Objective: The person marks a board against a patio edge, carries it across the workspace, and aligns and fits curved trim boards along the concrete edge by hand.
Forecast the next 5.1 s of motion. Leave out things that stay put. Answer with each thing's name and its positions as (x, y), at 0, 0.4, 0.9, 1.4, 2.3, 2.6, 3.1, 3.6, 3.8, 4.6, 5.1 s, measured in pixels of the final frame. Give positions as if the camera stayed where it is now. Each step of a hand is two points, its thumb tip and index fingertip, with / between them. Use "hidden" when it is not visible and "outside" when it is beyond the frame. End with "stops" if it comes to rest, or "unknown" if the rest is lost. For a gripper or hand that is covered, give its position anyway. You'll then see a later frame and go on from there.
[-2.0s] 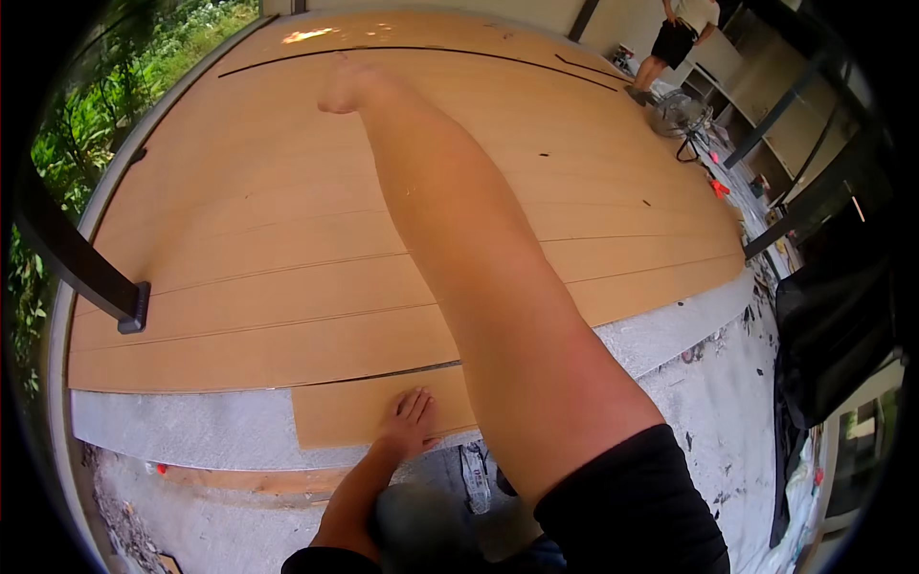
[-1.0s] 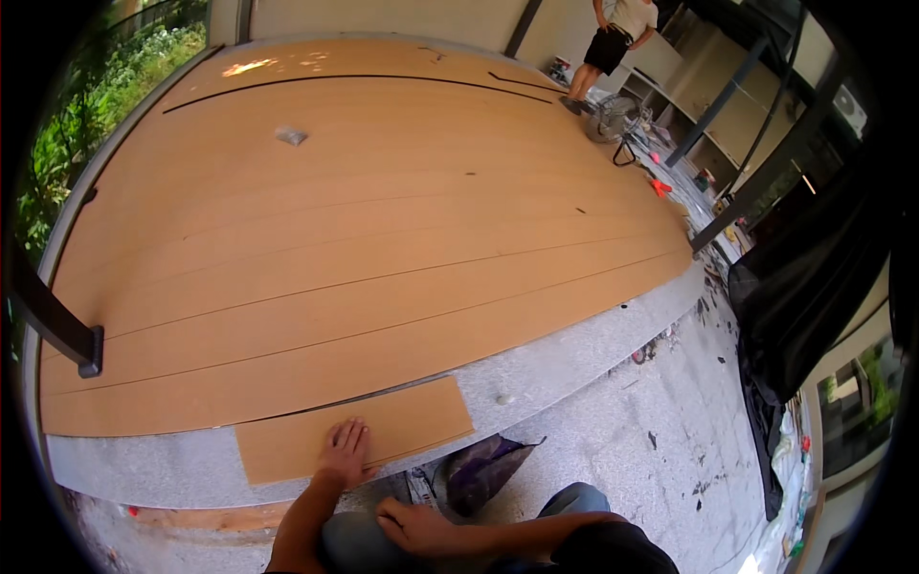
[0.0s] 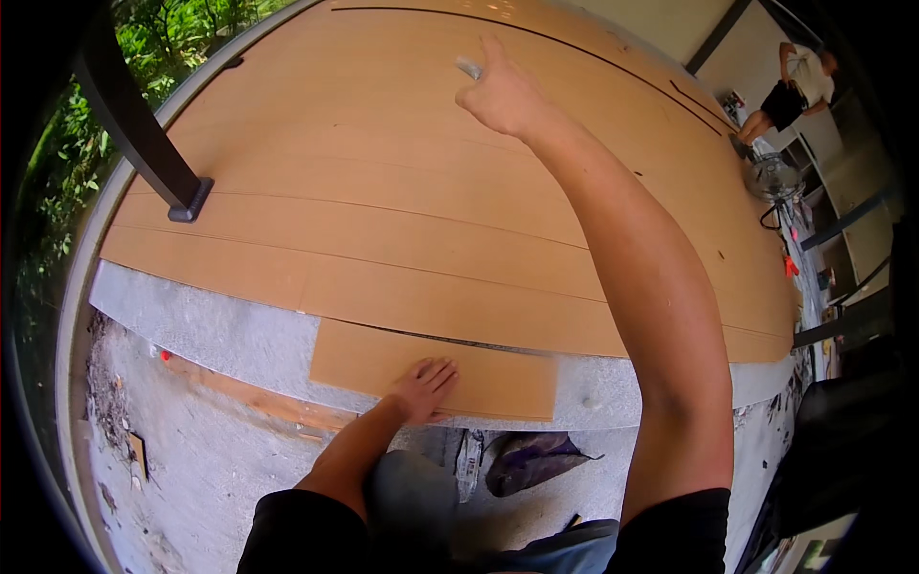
right hand: (468, 93)/(490, 37) (452, 73)/(473, 23) (443, 184)/(448, 122) (507, 495)/(508, 457) (493, 536)/(495, 508) (493, 538)/(495, 508) (488, 536)/(487, 508) (481, 542)/(478, 518) (488, 546)/(485, 522) (489, 553)/(486, 529) (504, 542)/(502, 526)

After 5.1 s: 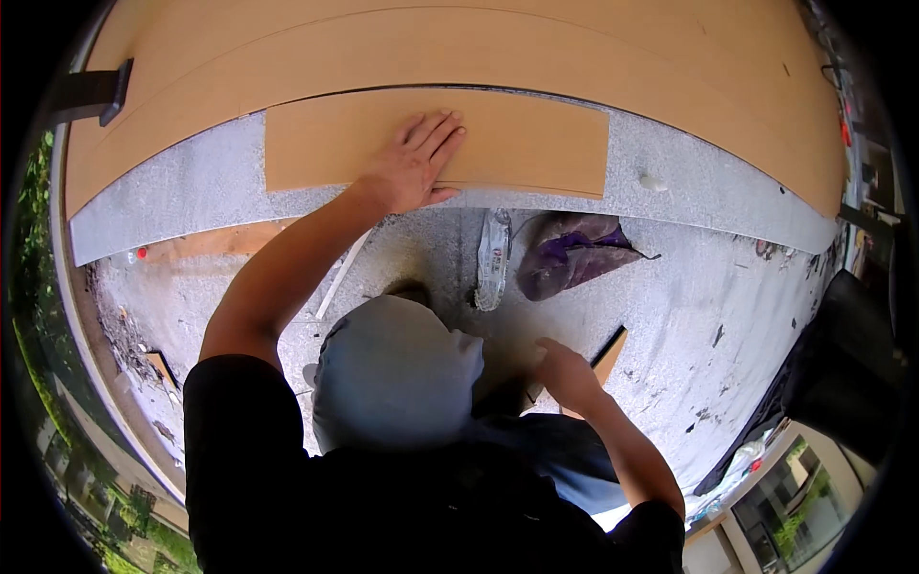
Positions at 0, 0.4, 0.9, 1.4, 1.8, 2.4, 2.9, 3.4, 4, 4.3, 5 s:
short tan composite board with dark ribbed back: (439, 139) (435, 138) (430, 148) (446, 133) (435, 103) (447, 110) (444, 167) (439, 166) (431, 165) (429, 158) (428, 157)
small white glue bottle: (652, 182) (652, 182) (652, 182) hidden hidden hidden hidden (651, 198) (637, 167) (518, 142) (479, 138)
left hand: (453, 190)/(459, 129) (327, 175)/(275, 140) (290, 188)/(276, 167) (253, 147)/(247, 139) (409, 107)/(398, 64) (392, 92)/(381, 52) (404, 138)/(391, 107) (406, 134)/(390, 109) (411, 134)/(399, 110) stops
right hand: (540, 367)/(537, 343) (588, 212)/(609, 180) (590, 213)/(612, 180) (621, 162)/(641, 137) (619, 121)/(640, 93) (614, 137)/(629, 110) (600, 167)/(614, 146) (640, 201)/(654, 201) (626, 153)/(635, 152) (502, 153)/(519, 135) (471, 144)/(484, 132)

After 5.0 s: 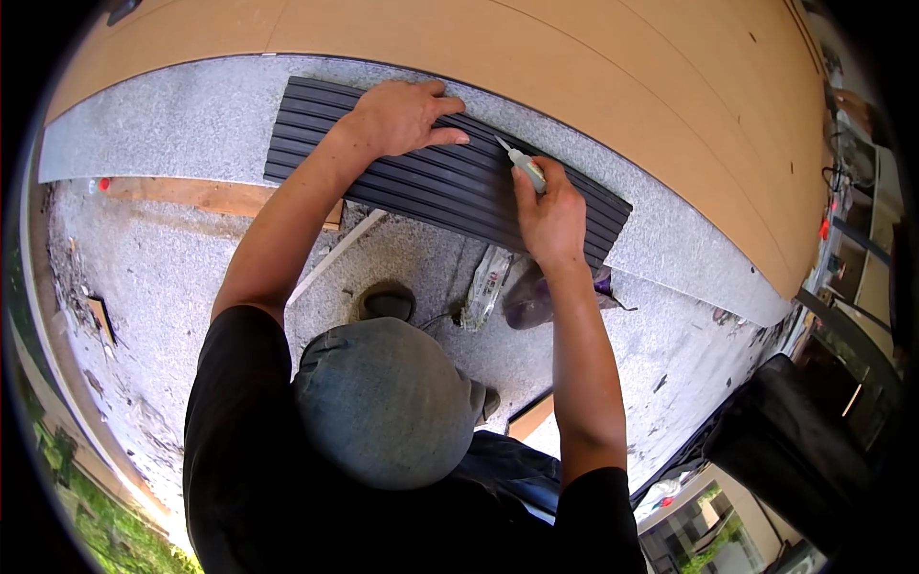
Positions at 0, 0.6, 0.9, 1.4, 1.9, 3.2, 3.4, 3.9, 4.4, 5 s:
short tan composite board with dark ribbed back: (449, 161) (452, 162) (452, 163) (457, 172) (470, 178) (467, 176) (473, 176) (481, 192) (490, 223) (453, 243)
small white glue bottle: (526, 166) (531, 169) (530, 165) (582, 192) (616, 214) (655, 262) (656, 274) (668, 245) (654, 218) (645, 224)
left hand: (462, 138)/(452, 109) (460, 137)/(452, 109) (460, 136)/(451, 108) (457, 136)/(453, 109) (457, 134)/(451, 105) (453, 133)/(445, 104) (457, 132)/(447, 103) (449, 164)/(448, 116) (431, 213)/(451, 156) (357, 247)/(355, 205)
right hand: (519, 172)/(533, 162) (523, 170)/(539, 166) (520, 165)/(535, 163) (572, 193)/(584, 192) (605, 213)/(616, 213) (644, 252)/(650, 251) (644, 262)/(651, 259) (656, 236)/(660, 233) (641, 211)/(649, 212) (627, 219)/(641, 215)

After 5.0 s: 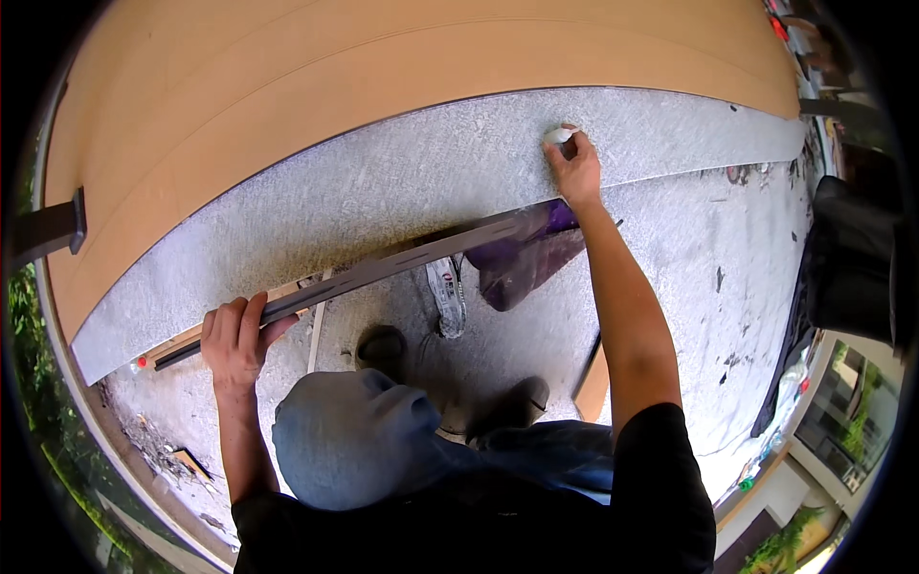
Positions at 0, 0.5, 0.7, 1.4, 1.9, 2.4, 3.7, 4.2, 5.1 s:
short tan composite board with dark ribbed back: (359, 276) (351, 284) (353, 288) (315, 343) (405, 566) (766, 415) (766, 482) (751, 493) (749, 505)
left hand: (289, 319)/(260, 293) (293, 333)/(269, 313) (292, 342)/(272, 323) (257, 398)/(238, 380) outside (784, 427)/(796, 410) (773, 485)/(777, 473) (759, 491)/(765, 483) (753, 507)/(756, 502)
right hand: (545, 144)/(559, 131) (541, 152)/(561, 133) (555, 168)/(577, 147) (580, 549)/(589, 541) outside outside (692, 569)/(686, 569) (678, 569)/(675, 570) (691, 554)/(691, 556)

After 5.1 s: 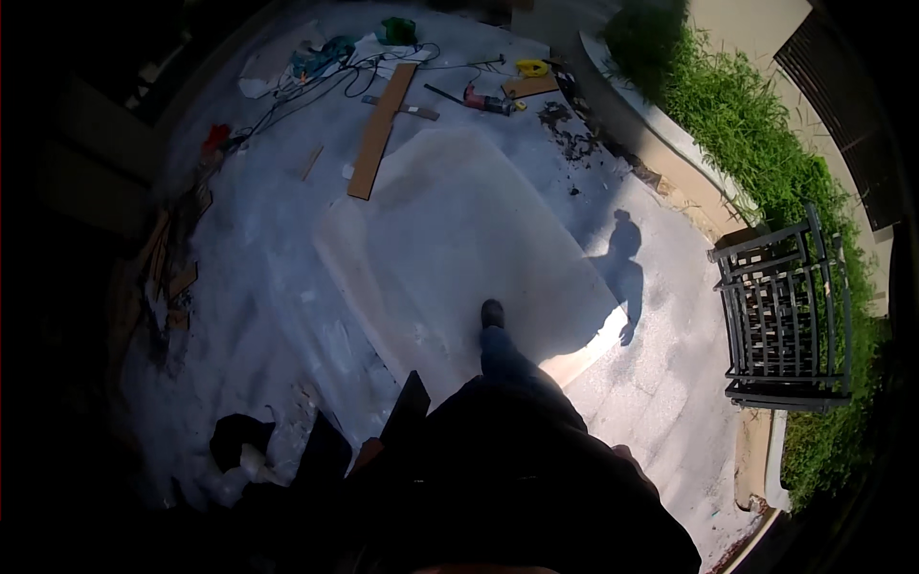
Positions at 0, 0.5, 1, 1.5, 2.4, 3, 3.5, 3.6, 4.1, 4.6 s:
short tan composite board with dark ribbed back: (405, 410) (378, 251) (363, 117) (413, 16) outside (561, 7) (573, 13) (573, 14) (573, 16) (566, 14)
left hand: (397, 439)/(384, 444) (371, 284)/(358, 293) (354, 125)/(343, 130) (404, 16)/(398, 17) outside outside (557, 3)/(559, 1) stops
right hand: (602, 446)/(606, 451) (557, 116)/(559, 117) (543, 174)/(547, 181) outside outside (562, 11)/(563, 14) (579, 21)/(579, 20) (579, 21)/(580, 21) (578, 21)/(579, 26) (574, 20)/(573, 26)

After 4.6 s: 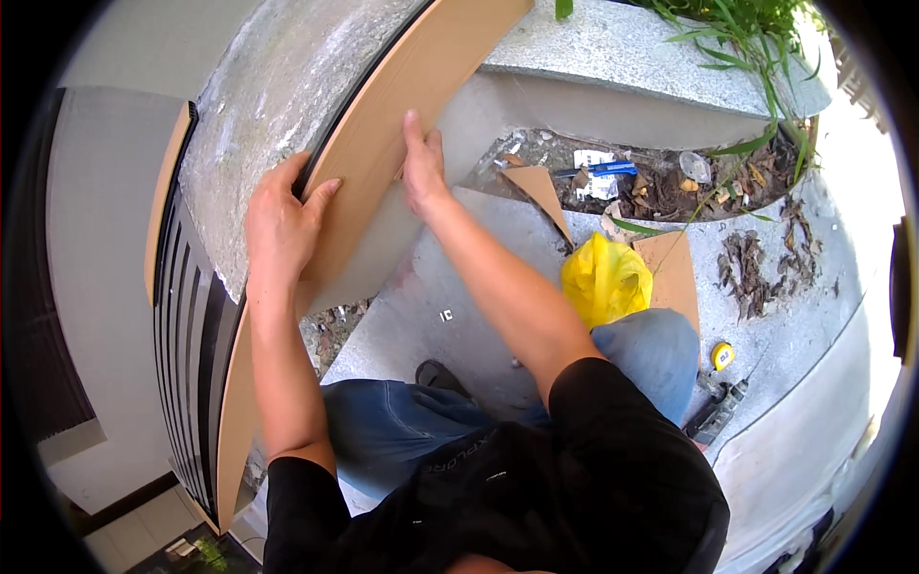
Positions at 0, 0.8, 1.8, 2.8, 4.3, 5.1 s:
short tan composite board with dark ribbed back: (376, 143) hidden (412, 105) (405, 115) (412, 106) (411, 105)
long tan trim board: (237, 409) (212, 402) (215, 391) (226, 380) (220, 388) (220, 393)
left hand: (333, 182)/(309, 158) (291, 277)/(265, 251) (285, 262)/(268, 255) (282, 261)/(272, 260) stops

